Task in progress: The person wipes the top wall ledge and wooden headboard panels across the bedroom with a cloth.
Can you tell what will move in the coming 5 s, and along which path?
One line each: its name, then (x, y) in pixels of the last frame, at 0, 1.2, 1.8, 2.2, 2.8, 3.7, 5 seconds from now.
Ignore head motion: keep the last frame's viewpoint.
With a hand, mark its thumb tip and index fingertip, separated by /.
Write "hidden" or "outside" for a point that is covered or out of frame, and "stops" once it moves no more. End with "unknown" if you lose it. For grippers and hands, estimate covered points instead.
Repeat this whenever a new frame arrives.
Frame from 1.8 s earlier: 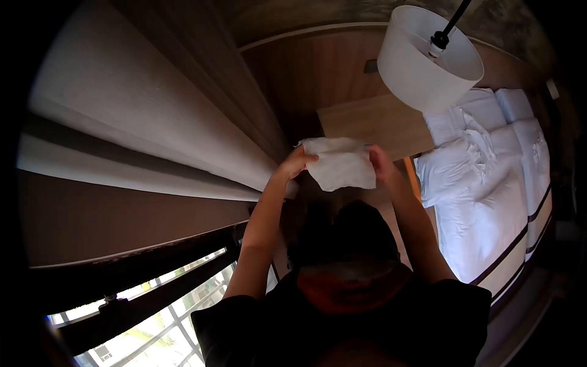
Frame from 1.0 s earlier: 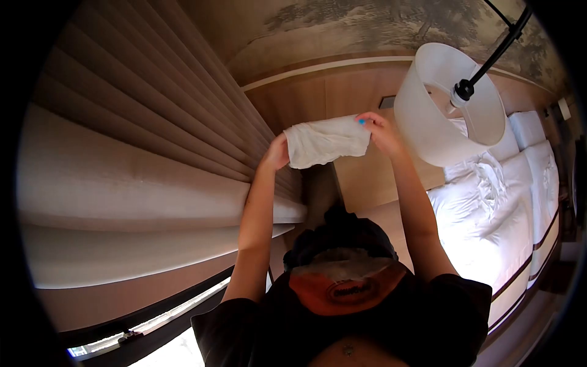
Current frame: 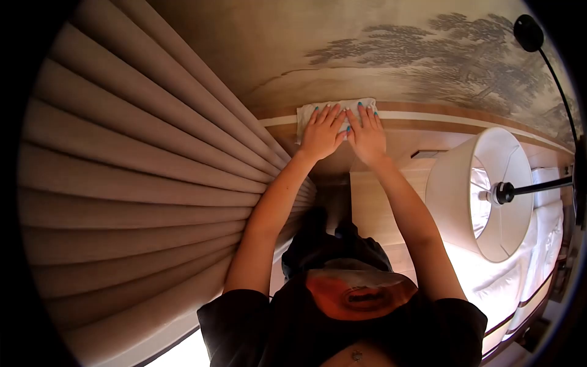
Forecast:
white cleaning cloth: (337, 117) (231, 122) (316, 114) (352, 115) (318, 118) (358, 119) (349, 116)
left hand: (343, 132)/(344, 113) (230, 141)/(221, 130) (321, 125)/(322, 106) (360, 129)/(362, 103) (314, 135)/(312, 106) (379, 128)/(394, 111) (355, 133)/(375, 123)
right hand: (350, 129)/(350, 111) (230, 144)/(222, 126) (326, 126)/(329, 106) (386, 113)/(397, 99) (337, 97)/(339, 100) (426, 137)/(436, 123) (424, 144)/(434, 124)

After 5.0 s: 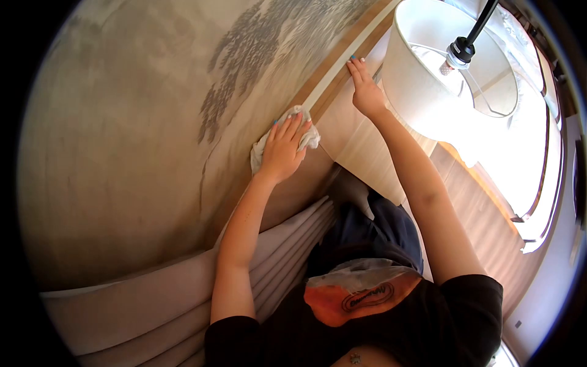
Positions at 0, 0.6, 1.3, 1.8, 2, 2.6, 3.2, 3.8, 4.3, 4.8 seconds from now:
white cleaning cloth: (284, 140) (308, 112) (355, 35) (328, 76) (308, 103) (291, 141) (342, 54) (352, 35) (326, 79) (324, 85)
left hand: (303, 148)/(308, 122) (329, 109)/(329, 80) (379, 29)/(379, 14) (344, 80)/(351, 60) (323, 108)/(330, 85) (308, 140)/(314, 111) (363, 50)/(366, 33) (381, 37)/(378, 15) (336, 84)/(345, 65) (341, 83)/(347, 62)
right hand: (361, 88)/(350, 64) (358, 102)/(359, 72) (359, 109)/(359, 81) (361, 103)/(365, 75) (356, 93)/(358, 67) (354, 72)/(360, 52) (377, 61)/(384, 43) (374, 80)/(378, 61) (364, 89)/(364, 63) (366, 81)/(368, 58)

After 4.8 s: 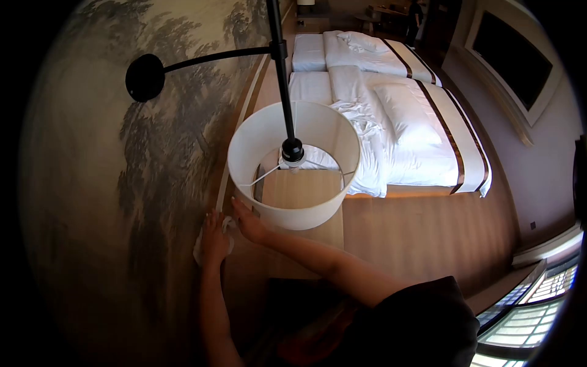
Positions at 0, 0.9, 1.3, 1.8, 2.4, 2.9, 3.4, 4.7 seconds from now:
white cleaning cloth: (214, 240) (221, 180) (209, 241) (213, 296) (220, 207) (217, 213) (215, 287) (211, 247)
left hand: (225, 232)/(221, 213) (237, 172)/(234, 155) (226, 240)/(225, 219) (230, 296)/(231, 279) (239, 199)/(238, 185) (234, 209)/(237, 193) (224, 288)/(221, 270) (231, 246)/(213, 224)
right hand: (241, 219)/(233, 200) (242, 208)/(239, 191) (238, 221)/(235, 206) (239, 240)/(235, 224) (252, 232)/(245, 210) (253, 234)/(246, 219) (221, 235)/(213, 219) (230, 238)/(220, 224)

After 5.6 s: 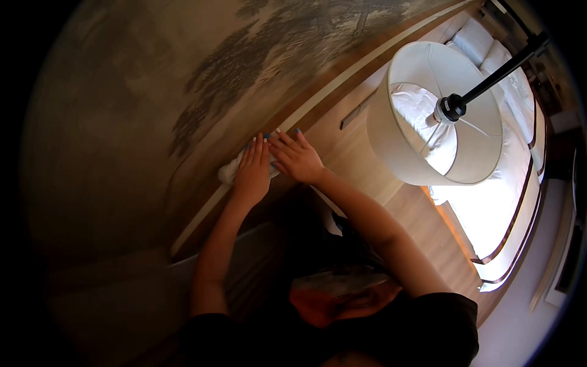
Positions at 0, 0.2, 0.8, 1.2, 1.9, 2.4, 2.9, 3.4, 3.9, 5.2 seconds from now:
white cleaning cloth: (248, 166) (275, 136) (296, 140) (320, 191) (355, 247) (337, 212) (320, 151) (307, 158) (283, 180) (354, 133)
left hand: (265, 165)/(264, 142) (296, 132)/(297, 112) (321, 146)/(312, 116) (307, 194)/(281, 175) (345, 244)/(338, 241) (325, 220)/(320, 215) (307, 172)/(305, 173) (275, 189)/(278, 186) (280, 202)/(274, 200) (313, 163)/(316, 154)
right hand: (278, 163)/(273, 147) (308, 134)/(306, 115) (318, 131)/(318, 129) (326, 183)/(319, 177) (357, 243)/(354, 238) (355, 194)/(351, 188) (314, 153)/(326, 142) (289, 166)/(297, 157) (287, 187)/(279, 193) (353, 123)/(357, 113)

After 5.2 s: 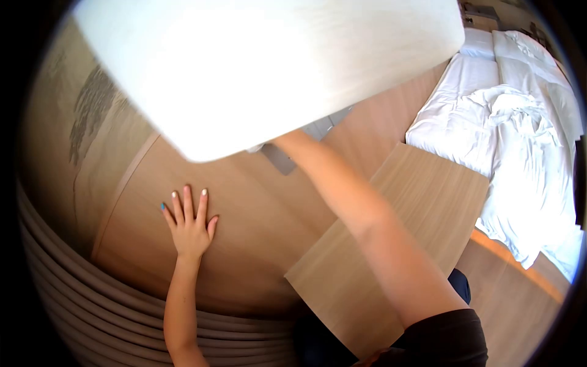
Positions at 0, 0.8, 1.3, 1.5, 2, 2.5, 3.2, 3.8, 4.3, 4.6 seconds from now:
white cleaning cloth: (256, 148) (253, 144) (244, 237) (223, 209) (283, 193) (240, 242) (332, 156) (258, 248) (346, 170) (359, 164)
left hand: (215, 215)/(202, 191) (216, 215)/(200, 192) (206, 241)/(194, 224) (208, 237)/(193, 221) (214, 230)/(197, 212) (216, 237)/(197, 216) (241, 251)/(240, 235) (238, 255)/(237, 236) (243, 251)/(239, 233) (244, 250)/(239, 233)
right hand: (235, 124)/(221, 101) (241, 111)/(245, 94) (244, 255)/(225, 247) (223, 232)/(203, 219) (275, 209)/(269, 189) (230, 262)/(219, 248) (323, 159)/(332, 140) (242, 260)/(241, 246) (339, 168)/(353, 156) (354, 161)/(366, 154)

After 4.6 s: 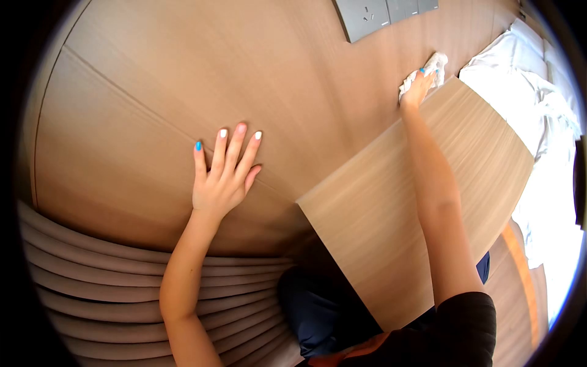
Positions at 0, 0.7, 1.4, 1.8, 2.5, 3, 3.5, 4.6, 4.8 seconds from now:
white cleaning cloth: (423, 78) (294, 186) (359, 142) (426, 80) (393, 38) (363, 61) (454, 26) (449, 54) (451, 57)
left hand: (257, 163)/(255, 132) (251, 167)/(248, 136) (238, 168)/(209, 139) (375, 121)/(352, 97) (370, 134)/(341, 127) (372, 142)/(362, 122) (372, 133)/(364, 109) (388, 126)/(347, 116) (387, 128)/(341, 121)
right hand: (422, 72)/(432, 71) (277, 184)/(305, 168) (340, 140)/(369, 119) (418, 73)/(432, 66) (359, 45)/(379, 11) (367, 94)/(353, 70) (444, 24)/(451, 10) (436, 54)/(446, 39) (445, 56)/(454, 53)

